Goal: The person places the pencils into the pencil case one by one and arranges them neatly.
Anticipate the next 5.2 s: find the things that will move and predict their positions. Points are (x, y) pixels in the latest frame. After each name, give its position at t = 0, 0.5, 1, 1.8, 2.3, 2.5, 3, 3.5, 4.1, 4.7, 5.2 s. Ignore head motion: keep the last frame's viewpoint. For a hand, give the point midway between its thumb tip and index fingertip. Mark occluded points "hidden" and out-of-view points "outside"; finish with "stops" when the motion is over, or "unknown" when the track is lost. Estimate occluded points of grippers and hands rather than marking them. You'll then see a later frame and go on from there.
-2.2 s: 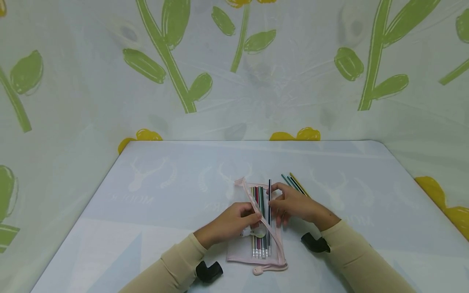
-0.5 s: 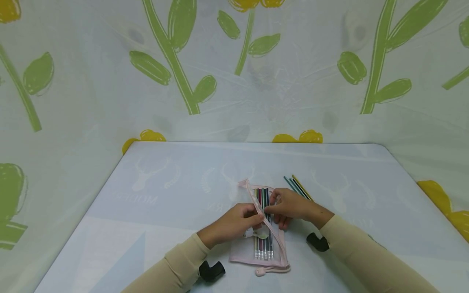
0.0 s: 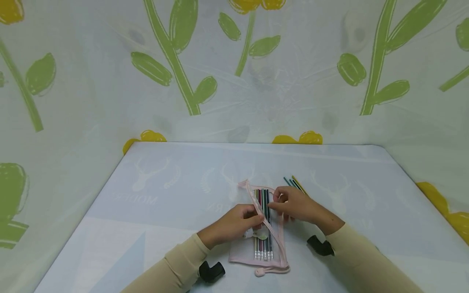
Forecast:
blue-teal pencil: (303, 202) (303, 202) (303, 202) (303, 202) (304, 202) (302, 203) (300, 205) (297, 202) (296, 199) (292, 196) (292, 193)
right hand: (271, 206) (284, 199) (291, 193) (296, 193) (296, 197) (295, 199) (294, 200) (291, 195) (290, 189) (290, 186) (291, 184)

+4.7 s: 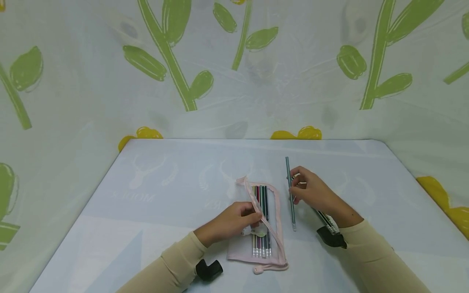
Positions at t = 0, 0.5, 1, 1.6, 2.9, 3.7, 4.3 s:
blue-teal pencil: (291, 193) (291, 190) (289, 192) (284, 196) (274, 209) (271, 219) (269, 220)
right hand: (288, 183) (289, 181) (288, 179) (284, 182) (271, 197) (268, 199) (266, 200)

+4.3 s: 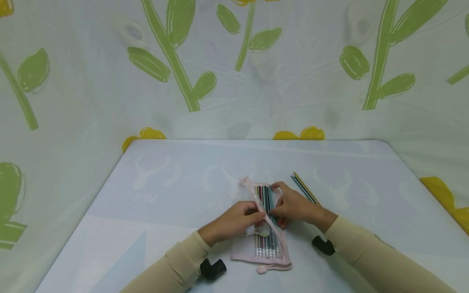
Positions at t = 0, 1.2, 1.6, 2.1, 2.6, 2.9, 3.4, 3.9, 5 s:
right hand: (269, 200) (267, 203) (273, 200) (282, 197) (292, 192) (295, 191) (299, 191) (300, 192) (300, 197)

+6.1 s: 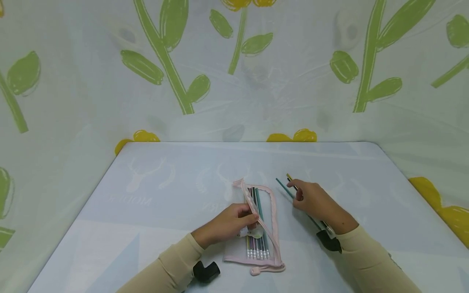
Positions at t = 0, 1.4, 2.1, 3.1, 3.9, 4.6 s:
teal pencil: (299, 204) (288, 196) (284, 197) (277, 204) (272, 210) (267, 217)
right hand: (290, 194) (287, 181) (285, 182) (277, 188) (270, 192) (264, 198)

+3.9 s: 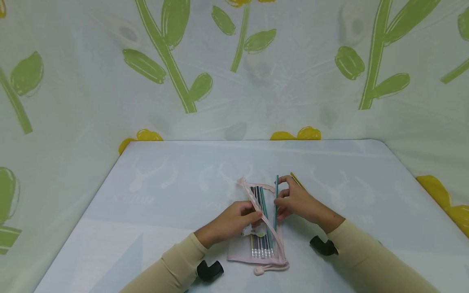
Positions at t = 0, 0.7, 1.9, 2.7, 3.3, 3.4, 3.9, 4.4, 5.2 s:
teal pencil: (276, 210) (271, 216) (267, 220) stops
right hand: (274, 191) (268, 197) (264, 210) (266, 213) (266, 206) (267, 204) (280, 199) (292, 195) (297, 192)

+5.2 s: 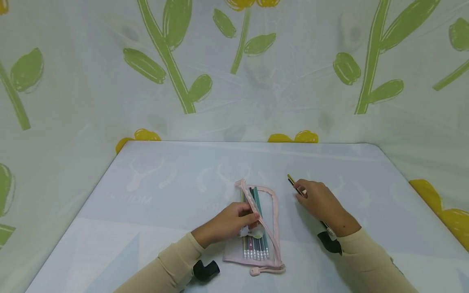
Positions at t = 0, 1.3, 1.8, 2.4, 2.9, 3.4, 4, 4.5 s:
black pencil: (308, 203) (307, 205) (306, 207) (305, 209) (304, 209) (305, 207) (304, 201) (301, 196)
right hand: (294, 193) (294, 197) (294, 199) (293, 200) (293, 199) (294, 196) (294, 191) (295, 183)

